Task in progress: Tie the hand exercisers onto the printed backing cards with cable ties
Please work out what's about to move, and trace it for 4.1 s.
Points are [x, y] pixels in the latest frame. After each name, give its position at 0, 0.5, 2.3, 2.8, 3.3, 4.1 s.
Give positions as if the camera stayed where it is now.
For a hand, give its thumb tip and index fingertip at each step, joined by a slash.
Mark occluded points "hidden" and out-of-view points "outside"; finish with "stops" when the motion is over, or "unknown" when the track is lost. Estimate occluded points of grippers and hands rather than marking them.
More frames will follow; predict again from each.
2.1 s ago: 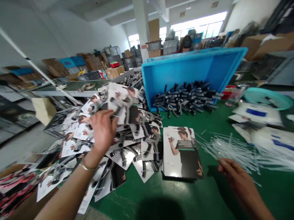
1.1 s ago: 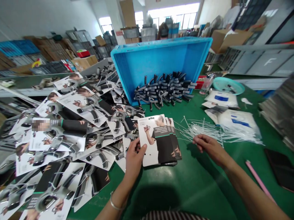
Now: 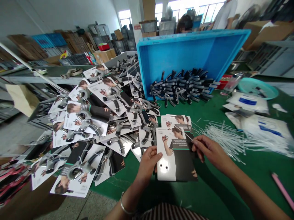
printed backing card: [175, 153] [170, 153] [166, 156] [167, 158] [168, 161] [166, 159]
white cable tie: [189, 137] [183, 127] [174, 146] [181, 144] [173, 148] [171, 145]
left hand: [163, 153]/[162, 149] [158, 151]/[156, 147] [162, 154]/[159, 144] unknown
right hand: [194, 141]/[194, 144] [178, 135]/[179, 136] [166, 149]/[166, 151] [169, 149]/[168, 151] [169, 150]/[169, 152] [168, 147]/[167, 147]

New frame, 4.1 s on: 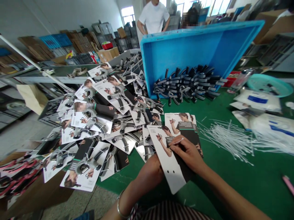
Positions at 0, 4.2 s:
printed backing card: [170, 158] [160, 142]
white cable tie: [175, 144] [165, 141]
left hand: [169, 163]/[175, 158] [159, 145]/[156, 135]
right hand: [172, 146]/[171, 146] [165, 144]/[162, 141]

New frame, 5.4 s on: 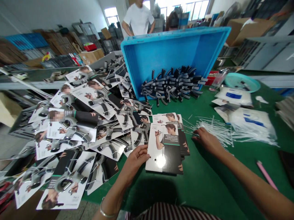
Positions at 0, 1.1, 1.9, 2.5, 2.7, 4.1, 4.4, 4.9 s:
printed backing card: [164, 147] [170, 184] [164, 152] [163, 148] [164, 147] [166, 146] [167, 147] [166, 150]
white cable tie: [195, 133] [175, 169] [161, 133] [164, 138] [164, 140] [160, 140] [157, 136] [154, 139]
left hand: [151, 153]/[151, 146] [157, 161]/[159, 169] [149, 136]/[150, 141] [143, 143]/[144, 140] [145, 139]/[145, 139] [144, 141]/[147, 143] [142, 141]/[147, 136] [148, 145]/[149, 140]
right hand: [194, 136]/[194, 135] [173, 167]/[167, 165] [157, 131]/[155, 131] [160, 137]/[156, 136] [160, 139]/[156, 138] [159, 140]/[153, 138] [153, 137]/[152, 138] [151, 142]/[150, 142]

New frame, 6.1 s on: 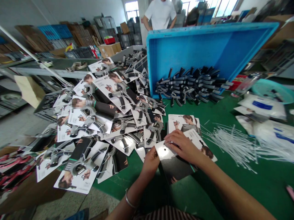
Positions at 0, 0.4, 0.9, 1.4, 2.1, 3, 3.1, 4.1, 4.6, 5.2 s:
printed backing card: [182, 155] [182, 155] [183, 155] [184, 157] [185, 150] [183, 148] [185, 152] [183, 161] [181, 161] [181, 162]
left hand: [166, 154]/[164, 148] [166, 166]/[172, 162] [163, 166]/[171, 163] [167, 154]/[175, 147] [163, 149]/[172, 144] unknown
right hand: [167, 144]/[164, 145] [167, 144]/[164, 145] [166, 145]/[164, 145] [175, 139]/[173, 139] [175, 137]/[172, 136] [173, 130]/[174, 131] [172, 132]/[172, 133] [174, 137]/[170, 137] [172, 138]/[169, 137] [164, 154]/[164, 155]

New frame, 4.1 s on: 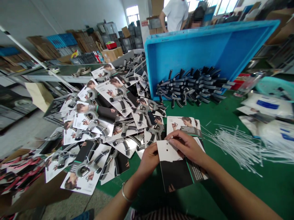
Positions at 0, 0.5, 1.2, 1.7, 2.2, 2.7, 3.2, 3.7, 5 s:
printed backing card: [181, 164] [180, 164] [179, 165] [180, 143] [182, 144] [185, 145] stops
grey and black hand exerciser: hidden hidden hidden hidden [177, 97] [185, 127] [186, 146] [185, 145] [185, 147]
left hand: [165, 150]/[170, 147] [164, 152]/[168, 148] [161, 148]/[159, 142] [165, 149]/[162, 144] unknown
right hand: [172, 140]/[168, 139] [170, 140]/[167, 140] [163, 157]/[163, 158] [191, 109]/[189, 109] [174, 99]/[175, 100] [201, 128]/[196, 133] [201, 143]/[202, 148] [183, 140]/[182, 141] [182, 141]/[182, 144]

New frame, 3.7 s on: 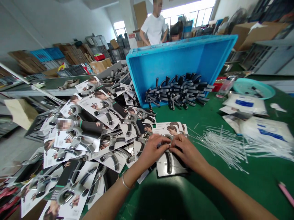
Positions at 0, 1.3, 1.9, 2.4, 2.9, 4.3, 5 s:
printed backing card: [171, 153] [171, 153] [171, 153] [169, 151] [167, 153] [165, 152] [165, 153]
grey and black hand exerciser: [172, 153] [172, 155] [172, 155] [170, 152] [168, 154] [165, 151] [165, 152]
left hand: [169, 145]/[171, 142] [168, 148]/[171, 147] [167, 149]/[171, 147] [169, 146]/[169, 148] [174, 173]/[160, 158] [161, 162]/[161, 161] [161, 163]/[162, 162]
right hand: [170, 148]/[170, 149] [169, 149]/[170, 152] [168, 149]/[169, 153] [171, 144]/[168, 139] [175, 152]/[172, 149] [169, 165]/[169, 167] [168, 165]/[170, 167]

